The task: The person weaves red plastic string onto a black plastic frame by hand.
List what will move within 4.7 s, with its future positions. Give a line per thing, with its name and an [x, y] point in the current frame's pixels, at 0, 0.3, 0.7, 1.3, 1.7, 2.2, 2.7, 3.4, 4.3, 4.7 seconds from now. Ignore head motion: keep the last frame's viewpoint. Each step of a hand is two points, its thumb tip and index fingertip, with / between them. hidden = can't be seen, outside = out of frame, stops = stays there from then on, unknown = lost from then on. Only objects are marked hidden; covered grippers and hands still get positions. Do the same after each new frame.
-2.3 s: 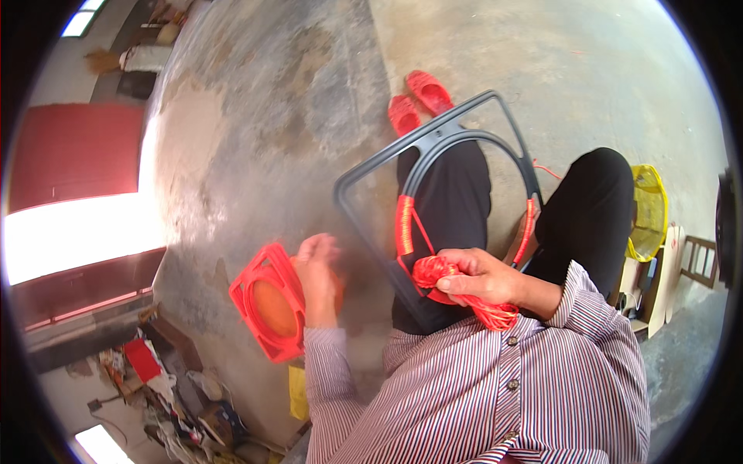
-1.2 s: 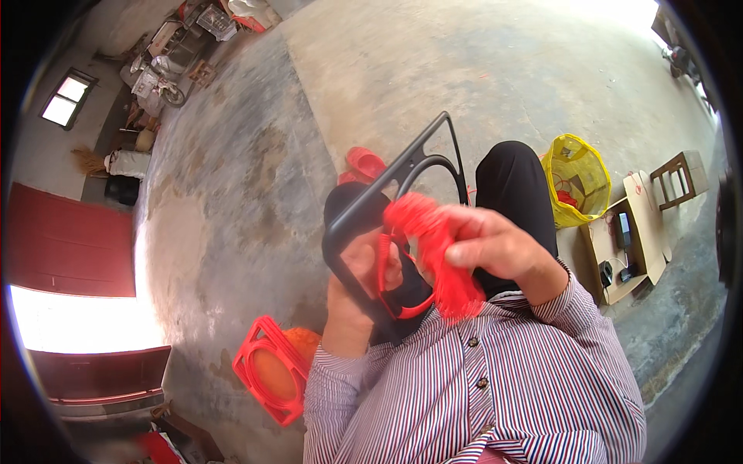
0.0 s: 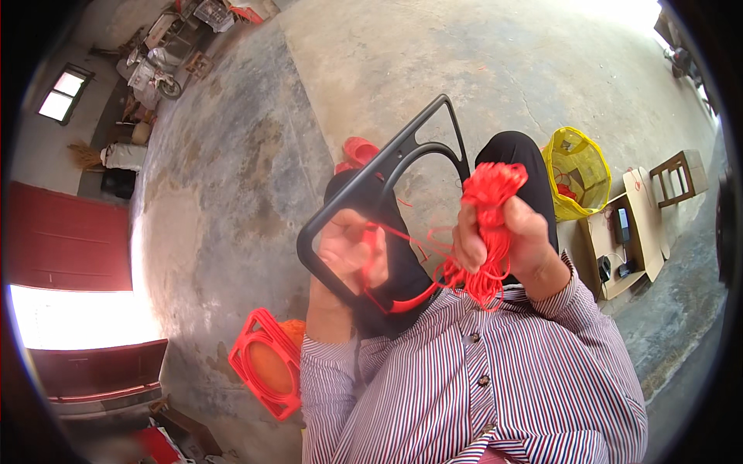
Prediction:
black plastic frame: [389, 218] [382, 214] [398, 213] [412, 212] [383, 218] [401, 212] [453, 214] [398, 218] [407, 210] [425, 213]
bundle of red plastic string: [489, 232] [461, 202] [401, 241] [450, 210] [485, 224] [434, 242] [438, 256] [498, 216] [404, 243] [436, 193]
left hand: [365, 246]/[361, 208] [359, 238]/[367, 217] [381, 232]/[389, 205] [355, 233]/[395, 226] [363, 239]/[362, 213] [344, 226]/[376, 210] [394, 234]/[413, 210] [366, 240]/[374, 211] [380, 239]/[386, 215] [341, 233]/[402, 227]
right hand: [521, 195]/[474, 205] [474, 190]/[450, 178] [435, 209]/[427, 200] [483, 189]/[453, 181] [496, 183]/[461, 199] [442, 227]/[422, 201] [441, 202]/[419, 203] [535, 186]/[502, 190] [439, 214]/[418, 203] [470, 183]/[442, 172]

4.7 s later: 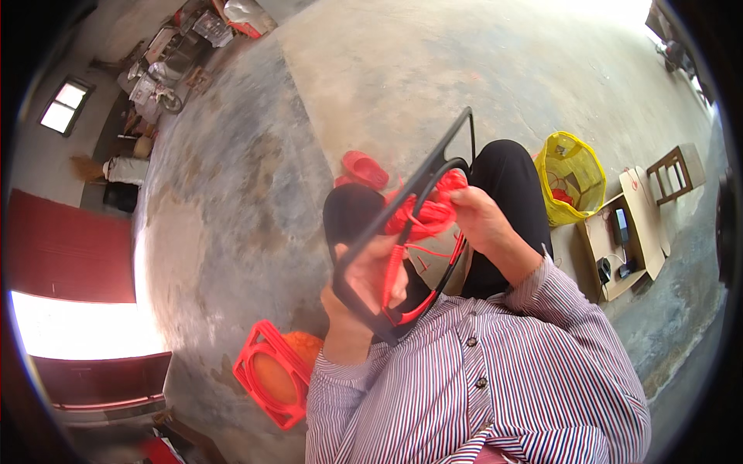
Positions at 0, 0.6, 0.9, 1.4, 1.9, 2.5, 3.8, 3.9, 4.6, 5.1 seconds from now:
black plastic frame: [412, 226] [355, 242] [356, 243] [406, 226] [415, 227] [347, 246] [444, 228] [431, 226] [361, 234] [399, 240]
bundle of red plastic string: [425, 206] [610, 231] [579, 215] [395, 254] [387, 210] [594, 226] [428, 256] [429, 216] [545, 214] [414, 235]
left hand: [333, 250]/[391, 241] [315, 255]/[311, 230] [313, 257]/[312, 236] [374, 246]/[382, 219] [327, 247]/[397, 238] [307, 259]/[302, 234] [386, 250]/[411, 235] [356, 249]/[411, 244] [319, 261]/[312, 236] [393, 232]/[410, 225]
right hand: [457, 195]/[430, 185] [630, 186]/[611, 206] [585, 176]/[567, 184] [401, 242]/[399, 233] [443, 189]/[428, 186] [612, 182]/[593, 200] [444, 193]/[394, 203] [439, 174]/[411, 176] [553, 157]/[530, 175] [412, 216]/[417, 196]

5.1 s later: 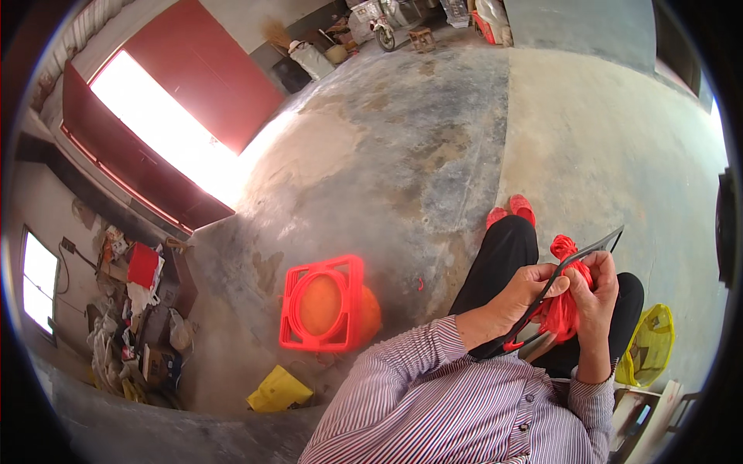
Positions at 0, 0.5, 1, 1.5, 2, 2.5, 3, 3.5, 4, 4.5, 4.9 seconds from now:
black plastic frame: [555, 284] [558, 300] [536, 265] [546, 266] [573, 304] [543, 266] [527, 260] [526, 260] [535, 262] [576, 300] [555, 271]
bundle of red plastic string: [564, 290] [573, 294] [630, 338] [547, 310] [560, 314] [636, 329] [605, 318] [628, 316] [560, 305] [540, 323] [587, 299]
left hand: [560, 275]/[566, 281] [550, 281]/[565, 291] [514, 259]/[525, 243] [513, 247]/[531, 253] [534, 274]/[554, 272] [519, 260]/[533, 249] [504, 257]/[513, 239] [500, 256]/[507, 238] [501, 251]/[523, 256] [537, 271]/[558, 274] [511, 251]/[545, 266]
right hand: [573, 276]/[583, 267] [593, 269]/[572, 258] [668, 332]/[642, 324] [561, 300]/[564, 265] [582, 281]/[555, 267] [661, 306]/[641, 302] [624, 292]/[599, 290] [655, 291]/[628, 293] [574, 307]/[565, 277] [564, 276]/[551, 278] [616, 290]/[600, 275]

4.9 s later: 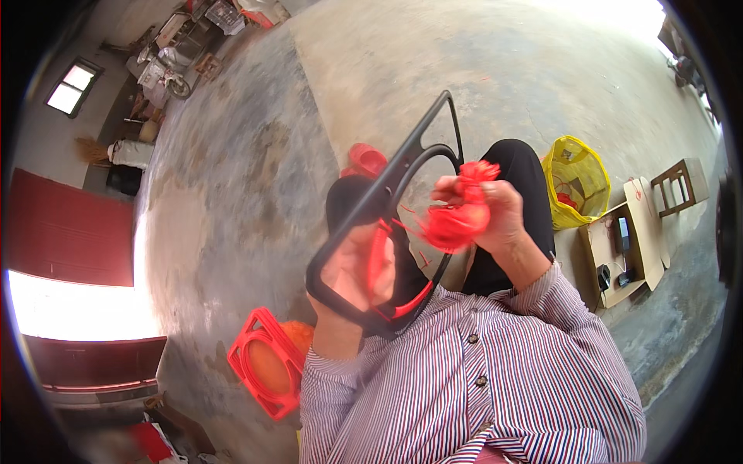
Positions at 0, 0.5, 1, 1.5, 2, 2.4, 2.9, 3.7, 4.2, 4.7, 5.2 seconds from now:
black plastic frame: [392, 220] [371, 223] [395, 216] [422, 215] [384, 219] [411, 216] [435, 218] [383, 222] [405, 217] [444, 217] [369, 222]
bundle of red plastic string: [461, 209] [487, 200] [390, 243] [426, 207] [488, 224] [400, 244] [410, 217] [500, 191] [404, 237] [427, 232] [586, 226]
left hand: [326, 242]/[379, 222] [342, 243]/[347, 213] [368, 240]/[380, 208] [340, 242]/[408, 221] [355, 246]/[359, 206] [377, 240]/[383, 206] [345, 233]/[412, 224] [347, 244]/[354, 212] [354, 225]/[379, 198] [372, 227]/[405, 211] [331, 234]/[346, 212]
right hand: [488, 176]/[458, 176] [493, 166]/[473, 168] [423, 209]/[416, 204] [459, 185]/[432, 184] [500, 180]/[461, 183] [401, 240]/[400, 211] [430, 182]/[410, 178] [537, 142]/[508, 143] [412, 241]/[405, 208] [435, 176]/[402, 190] [606, 174]/[594, 200]

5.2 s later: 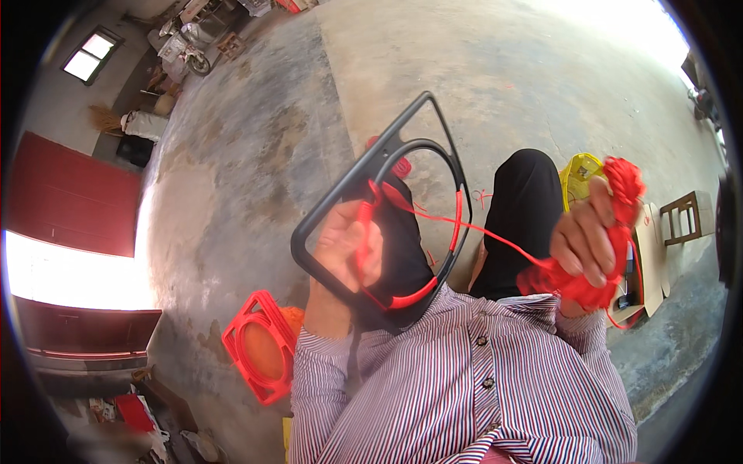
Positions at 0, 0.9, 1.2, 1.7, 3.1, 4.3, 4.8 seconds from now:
black plastic frame: [389, 215] [416, 211] [452, 213] [437, 222] [425, 211] [384, 215] [421, 212]
bundle of red plastic string: [601, 241] [427, 255] [427, 259] [424, 198] [412, 240] [548, 212] [415, 240]
left hand: [350, 223]/[366, 203] [384, 230]/[392, 207] [386, 233]/[419, 209] [372, 213]/[435, 218] [389, 230]/[409, 201] [343, 230]/[353, 197] [407, 229]/[417, 198]
right hand: [625, 194]/[611, 217] [435, 240]/[429, 211] [459, 199]/[428, 198] [466, 196]/[451, 184] [429, 228]/[423, 191] [556, 180]/[541, 191] [441, 217]/[435, 204]

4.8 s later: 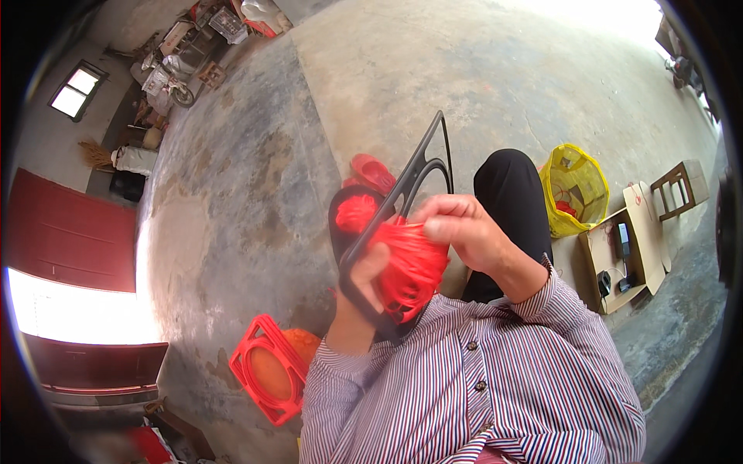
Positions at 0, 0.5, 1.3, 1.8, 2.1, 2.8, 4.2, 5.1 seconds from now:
black plastic frame: [397, 226] [408, 228] [384, 227] [360, 236] [397, 227] [394, 227] [434, 230] [375, 231]
bundle of red plastic string: [395, 253] [425, 216] [565, 181] [490, 209] [393, 252] [446, 225] [415, 237] [492, 209]
left hand: [383, 244]/[394, 213] [336, 237]/[403, 226] [342, 249]/[364, 218] [319, 249]/[332, 226] [340, 250]/[383, 211] [326, 247]/[387, 229] [355, 231]/[403, 217] [339, 247]/[356, 217]
right hand: [417, 229]/[411, 217] [453, 203]/[434, 197] [570, 136]/[560, 148] [497, 179]/[480, 186] [398, 248]/[400, 225] [473, 202]/[450, 196] [433, 198]/[412, 200] [496, 184]/[478, 188]

